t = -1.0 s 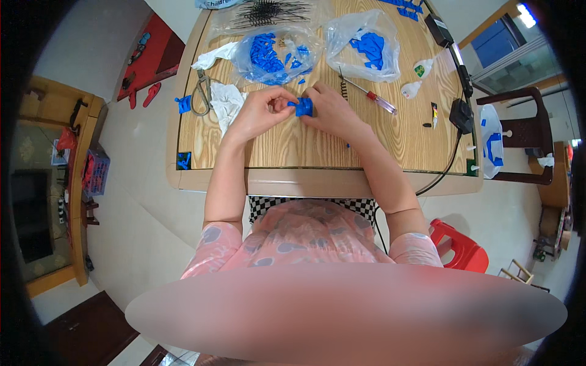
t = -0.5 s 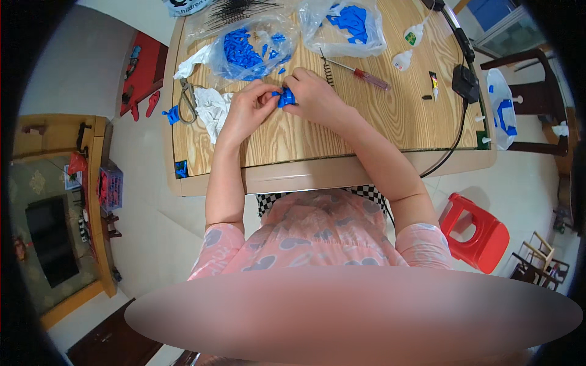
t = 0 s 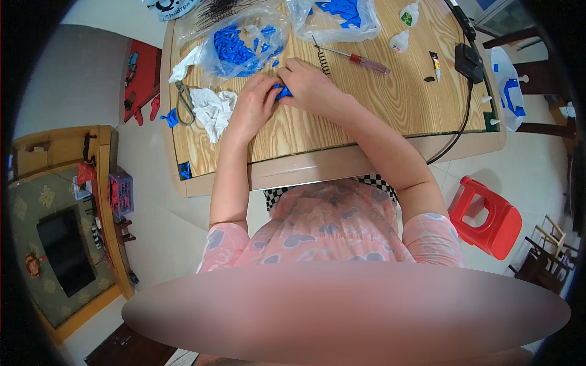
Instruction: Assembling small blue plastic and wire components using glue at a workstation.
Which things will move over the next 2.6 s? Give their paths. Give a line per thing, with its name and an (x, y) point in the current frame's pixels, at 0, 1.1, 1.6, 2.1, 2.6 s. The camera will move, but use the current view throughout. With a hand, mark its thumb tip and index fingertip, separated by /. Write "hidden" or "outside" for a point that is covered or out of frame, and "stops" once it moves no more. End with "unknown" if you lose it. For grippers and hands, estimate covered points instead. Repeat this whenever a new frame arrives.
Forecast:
small blue ribbon bow piece: (282, 92) (265, 74) (267, 75) (277, 74) (275, 74)
left hand: (278, 91)/(278, 83) (257, 84)/(255, 73) (257, 84)/(257, 74) (263, 82)/(264, 73) (263, 84)/(261, 75)
right hand: (283, 100)/(281, 77) (276, 88)/(263, 58) (278, 89)/(265, 60) (274, 87)/(266, 60) (280, 91)/(267, 59)

